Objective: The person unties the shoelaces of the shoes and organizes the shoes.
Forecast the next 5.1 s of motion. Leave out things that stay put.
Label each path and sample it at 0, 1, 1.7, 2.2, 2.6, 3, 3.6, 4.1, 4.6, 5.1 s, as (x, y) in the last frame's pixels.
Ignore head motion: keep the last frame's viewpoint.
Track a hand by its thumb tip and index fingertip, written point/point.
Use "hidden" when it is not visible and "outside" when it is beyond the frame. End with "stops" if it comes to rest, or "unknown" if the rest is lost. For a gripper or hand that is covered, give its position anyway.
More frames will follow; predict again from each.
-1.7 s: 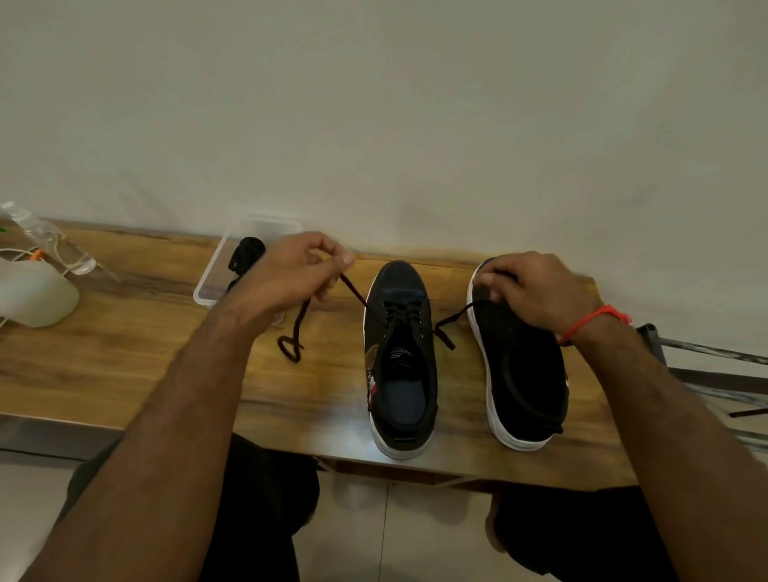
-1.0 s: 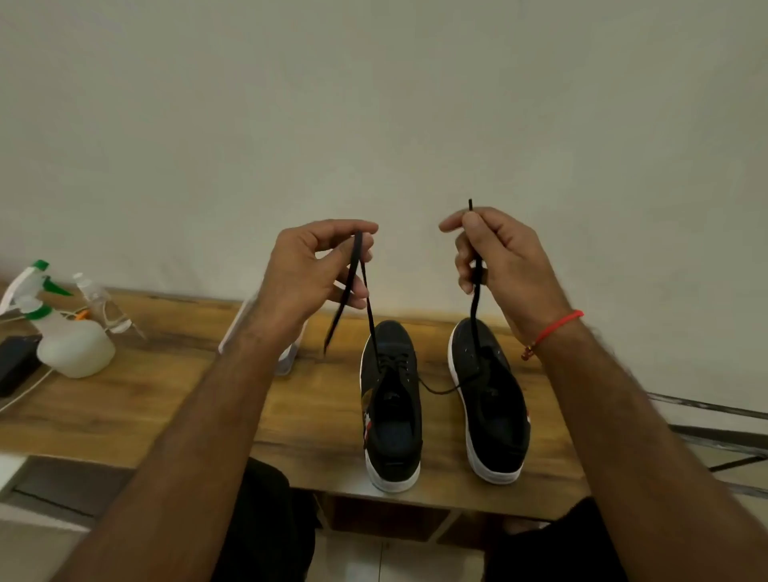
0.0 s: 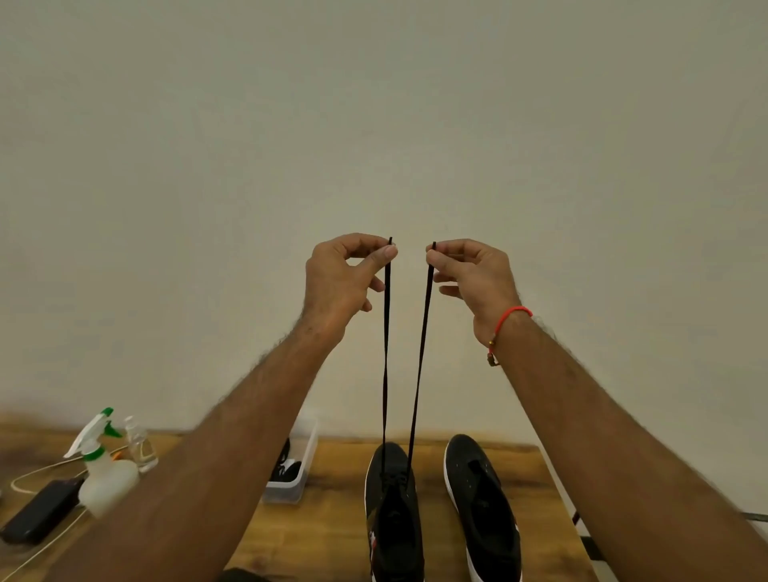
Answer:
black shoelace: (394, 468) (399, 462) (393, 484) (402, 487) (388, 482) (383, 493) (382, 494) (373, 489) (370, 501) (367, 496)
left hand: (391, 247)/(385, 245) (395, 238)/(391, 234) (378, 369)/(377, 367) (395, 465)/(389, 476) (392, 495)/(382, 496) (375, 493)/(380, 500) (377, 494)/(380, 500) (329, 434)/(340, 435) (377, 487)/(370, 494) (333, 470)/(337, 468)
right hand: (429, 256)/(430, 251) (410, 245)/(412, 237) (418, 371)/(411, 369) (405, 459)/(402, 454) (393, 487)/(391, 484) (389, 492)/(389, 491) (385, 496)/(387, 494) (384, 496)/(388, 493) (395, 501)/(397, 474) (397, 499)/(398, 478)

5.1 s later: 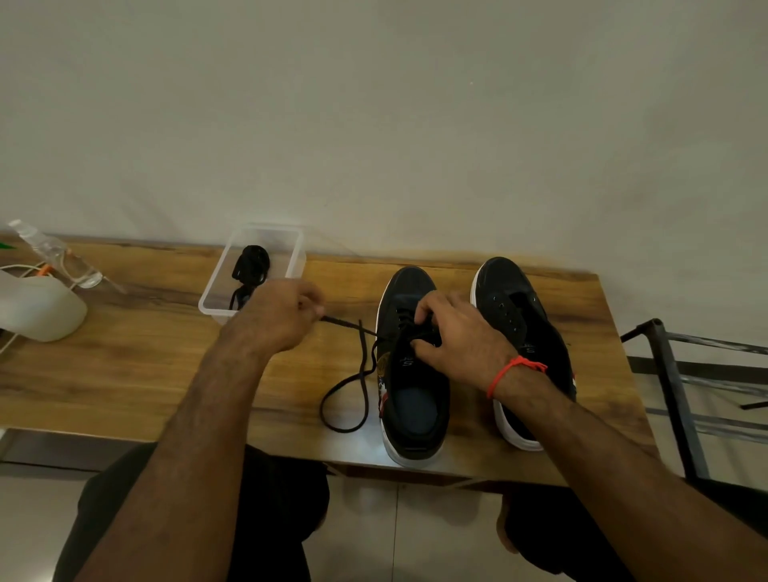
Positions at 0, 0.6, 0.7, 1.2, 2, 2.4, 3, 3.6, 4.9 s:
black shoelace: (372, 336) (397, 341) (400, 338) (371, 341) (389, 323) (409, 300) (414, 306) (413, 306) (424, 333)
left hand: (323, 304)/(329, 300) (394, 347)/(393, 339) (396, 343)/(396, 337) (326, 347)/(323, 344) (396, 293)/(399, 284) (329, 219)/(334, 214) (383, 268)/(384, 262) (387, 258)/(383, 251) (418, 322)/(418, 325)
right hand: (413, 342)/(417, 318) (410, 337)/(416, 326) (410, 339)/(416, 327) (409, 343)/(414, 322) (393, 337)/(395, 303) (423, 283)/(414, 286) (451, 257)/(439, 275) (419, 285)/(414, 302) (432, 334)/(439, 348)

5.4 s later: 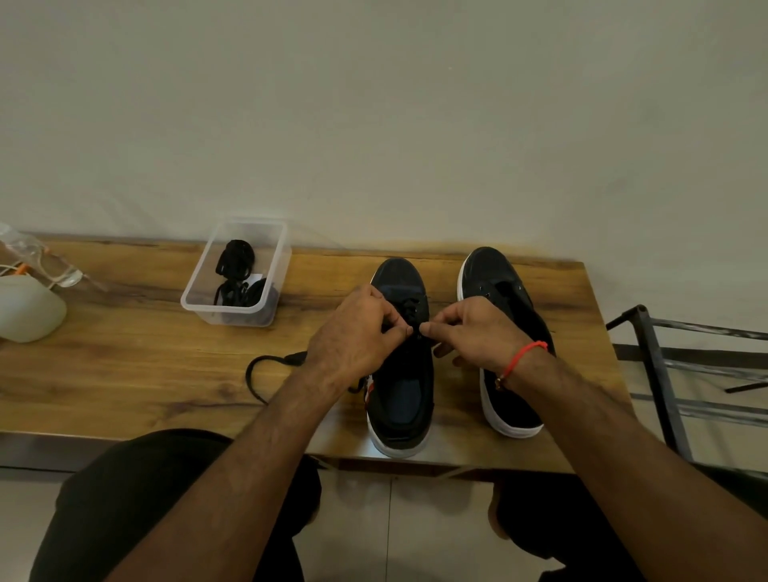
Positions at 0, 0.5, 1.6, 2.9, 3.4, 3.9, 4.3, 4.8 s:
black sneaker with white sole: (400, 360) (398, 359) (394, 358) (398, 359) (422, 365) (425, 380) (397, 382) (397, 365)
black shoelace: (414, 326) (416, 327) (407, 324) (415, 323) (421, 319) (430, 345) (406, 366) (411, 361)
left hand: (412, 323)/(404, 324) (411, 328)/(408, 324) (382, 357)/(367, 307) (391, 285)/(377, 307) (298, 168)/(320, 170) outside outside outside
right hand: (419, 323)/(420, 334) (422, 331)/(419, 333) (459, 305)/(461, 314) (625, 172)/(618, 180) (601, 89)/(577, 108) outside outside outside

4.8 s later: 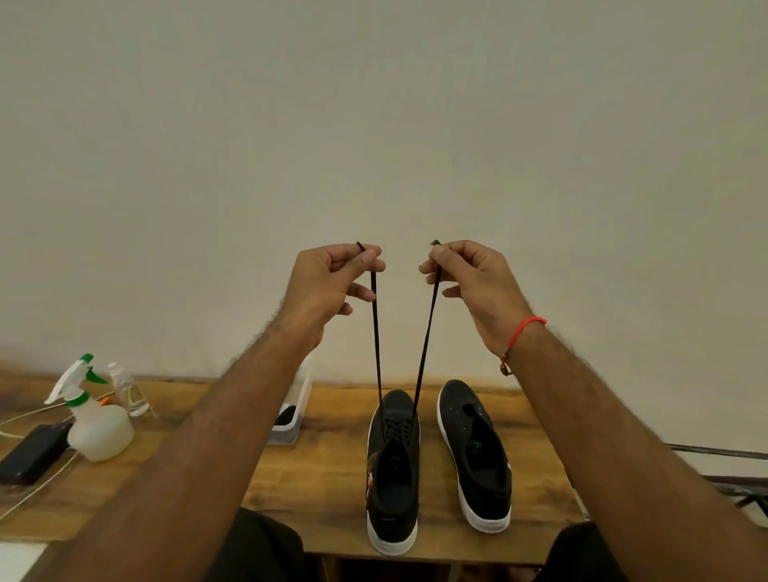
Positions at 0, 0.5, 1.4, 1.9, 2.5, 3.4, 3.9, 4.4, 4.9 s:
black shoelace: (397, 422) (394, 420) (396, 418) (396, 419) (397, 425) (395, 420) (392, 417) (394, 407) (403, 401)
left hand: (371, 252)/(374, 247) (372, 223)/(368, 218) (392, 201)/(386, 197) (391, 204)/(388, 199) (388, 267)/(389, 267) (402, 389)/(402, 387) (394, 387)/(398, 380) (354, 362)/(364, 366) (401, 402)/(406, 404)
right hand: (438, 250)/(429, 258) (421, 218)/(413, 217) (408, 213)/(412, 210) (409, 211)/(413, 207) (424, 259)/(417, 254) (414, 388)/(411, 388) (392, 402)/(387, 407) (397, 399)/(397, 398) (405, 387)/(405, 384)

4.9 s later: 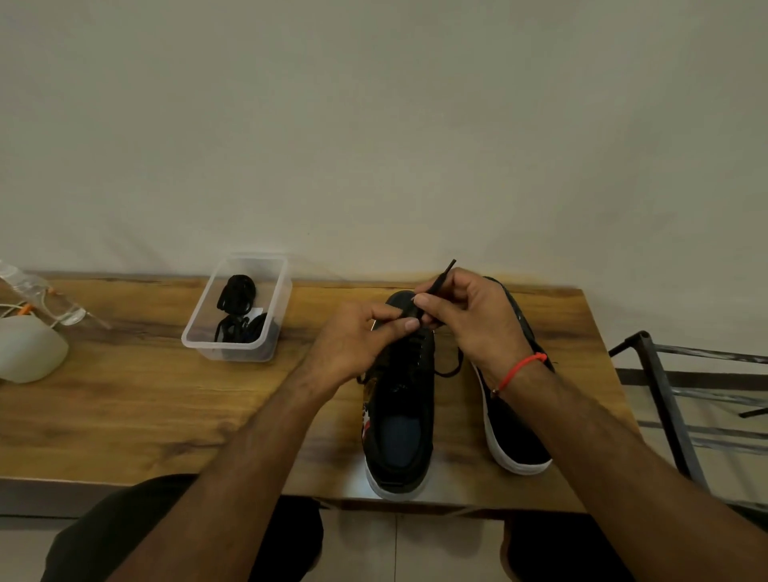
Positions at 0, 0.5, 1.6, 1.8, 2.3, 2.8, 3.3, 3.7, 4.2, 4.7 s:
black shoelace: (416, 318) (420, 318) (403, 322) (406, 314) (399, 341) (400, 351) (400, 354) (398, 348) (403, 361) (399, 353)
left hand: (413, 319)/(420, 321) (407, 334)/(415, 328) (388, 290)/(399, 302) (375, 289)/(404, 282) (312, 265)/(309, 269) (365, 327)/(349, 366) (376, 344)/(376, 356) (367, 320)/(365, 308) (359, 342)/(363, 333) (363, 302)/(361, 285)
right hand: (419, 298)/(419, 294) (428, 294)/(430, 289) (409, 321)/(406, 313) (414, 312)/(415, 304) (539, 241)/(541, 241) (466, 276)/(474, 276) (424, 343)/(423, 357) (427, 316)/(431, 314) (457, 322)/(451, 318) (417, 336)/(418, 343)

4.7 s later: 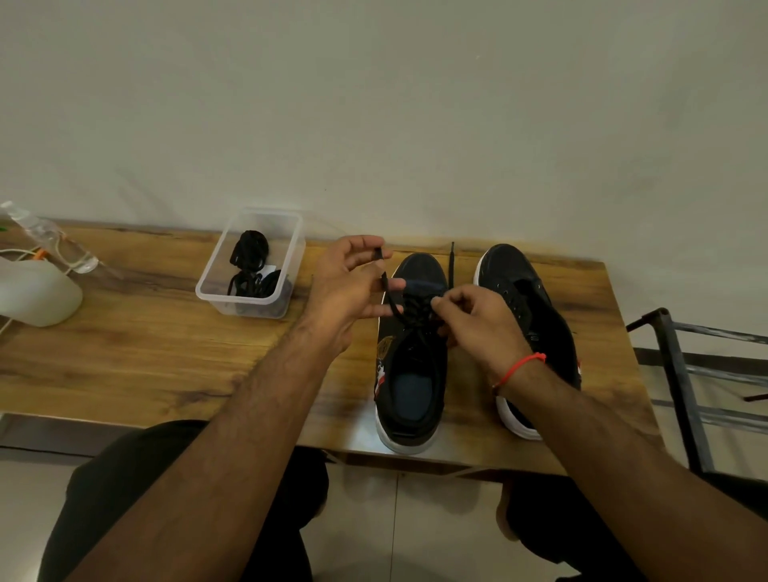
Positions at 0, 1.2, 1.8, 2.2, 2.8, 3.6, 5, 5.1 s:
black shoelace: (415, 314) (417, 308) (420, 307) (412, 309) (416, 310) (445, 336) (418, 318) (418, 318)
left hand: (381, 261)/(380, 244) (426, 309)/(416, 293) (418, 304)/(416, 296) (398, 306)/(387, 297) (379, 318)/(377, 300) (417, 335)/(421, 317) (418, 326)/(409, 324) (418, 324)/(411, 324)
right hand: (435, 299)/(435, 306) (422, 288)/(419, 293) (425, 294)/(430, 287) (424, 308)/(429, 301) (453, 300)/(457, 303) (573, 215)/(563, 206) (425, 317)/(421, 321) (422, 317)/(419, 318)

